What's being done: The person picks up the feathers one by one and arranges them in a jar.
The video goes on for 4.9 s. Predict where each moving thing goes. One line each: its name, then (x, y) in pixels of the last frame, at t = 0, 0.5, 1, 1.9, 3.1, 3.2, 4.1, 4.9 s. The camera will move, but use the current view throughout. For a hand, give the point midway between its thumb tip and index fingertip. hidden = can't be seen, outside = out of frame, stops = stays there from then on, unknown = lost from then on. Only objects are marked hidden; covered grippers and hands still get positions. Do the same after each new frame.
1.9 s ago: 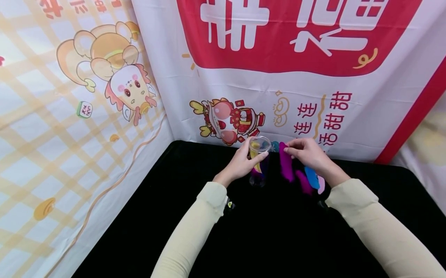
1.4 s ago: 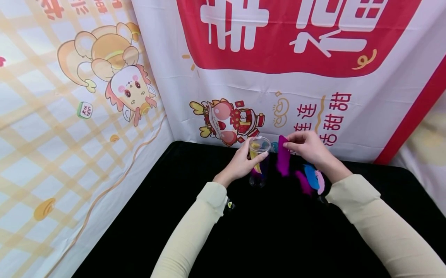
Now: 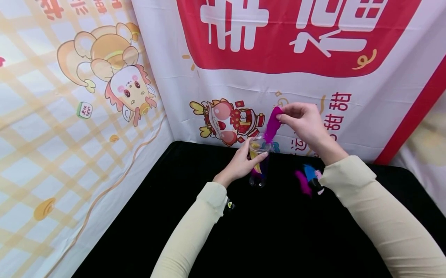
broad magenta feather: (272, 125) (266, 136) (263, 146) (259, 167) stops
right hand: (273, 115) (265, 124) (261, 135) (257, 142) (267, 142) (268, 143) (281, 151) (290, 159)

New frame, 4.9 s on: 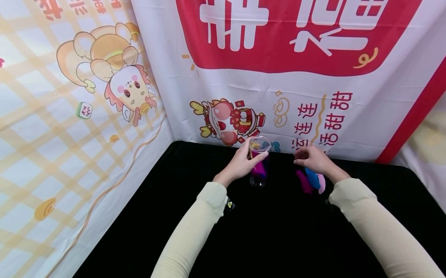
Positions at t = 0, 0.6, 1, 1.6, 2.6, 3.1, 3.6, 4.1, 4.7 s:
fluffy magenta feather: (305, 182) (305, 182) (305, 182) (304, 183) (305, 182) (304, 182) (301, 179) (299, 177) (297, 176)
right hand: (290, 159) (295, 165) (296, 170) (297, 172) (295, 172) (297, 171) (297, 168) (295, 166) (295, 164)

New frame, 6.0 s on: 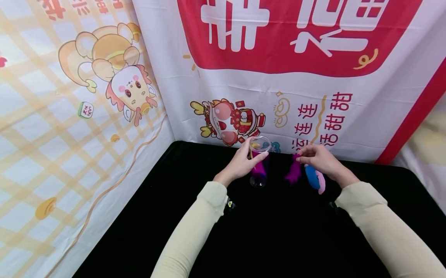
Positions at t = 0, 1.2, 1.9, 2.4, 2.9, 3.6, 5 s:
fluffy magenta feather: (295, 169) (291, 160) (288, 155) (284, 152) (275, 148) (273, 139) (264, 148)
right hand: (293, 158) (289, 149) (286, 143) (282, 140) (273, 135) (271, 125) (260, 134)

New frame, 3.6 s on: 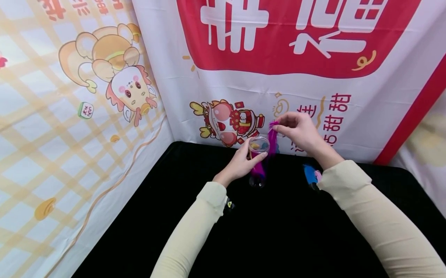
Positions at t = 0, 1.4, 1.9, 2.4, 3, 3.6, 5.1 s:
fluffy magenta feather: (272, 140) (263, 148) (262, 155) (262, 167) (262, 167) (262, 167) hidden
right hand: (270, 125) (259, 135) (258, 140) (258, 141) (265, 142) (276, 144) (307, 158)

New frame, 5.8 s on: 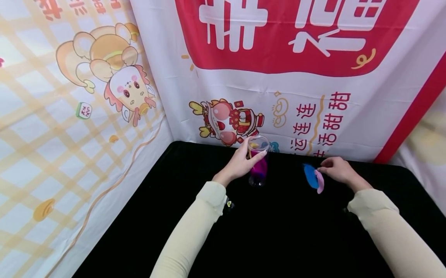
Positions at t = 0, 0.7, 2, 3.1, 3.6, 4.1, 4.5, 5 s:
light pink feather: (320, 181) (320, 181) (323, 176) (311, 166) (308, 163) (305, 158) (301, 154) (294, 147)
right hand: (316, 167) (318, 174) (318, 169) (308, 158) (305, 156) (302, 153) (298, 149) (292, 143)

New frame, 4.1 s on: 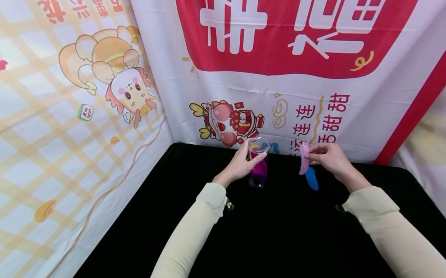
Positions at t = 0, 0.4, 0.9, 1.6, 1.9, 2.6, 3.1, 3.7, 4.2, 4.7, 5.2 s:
light pink feather: (305, 158) (301, 155) (294, 147) (284, 133) (277, 127) (265, 135) (262, 143) (258, 169) stops
right hand: (302, 154) (298, 150) (292, 144) (281, 129) (274, 124) (263, 132) (261, 140) (260, 141) (267, 142) (275, 144) (288, 149)

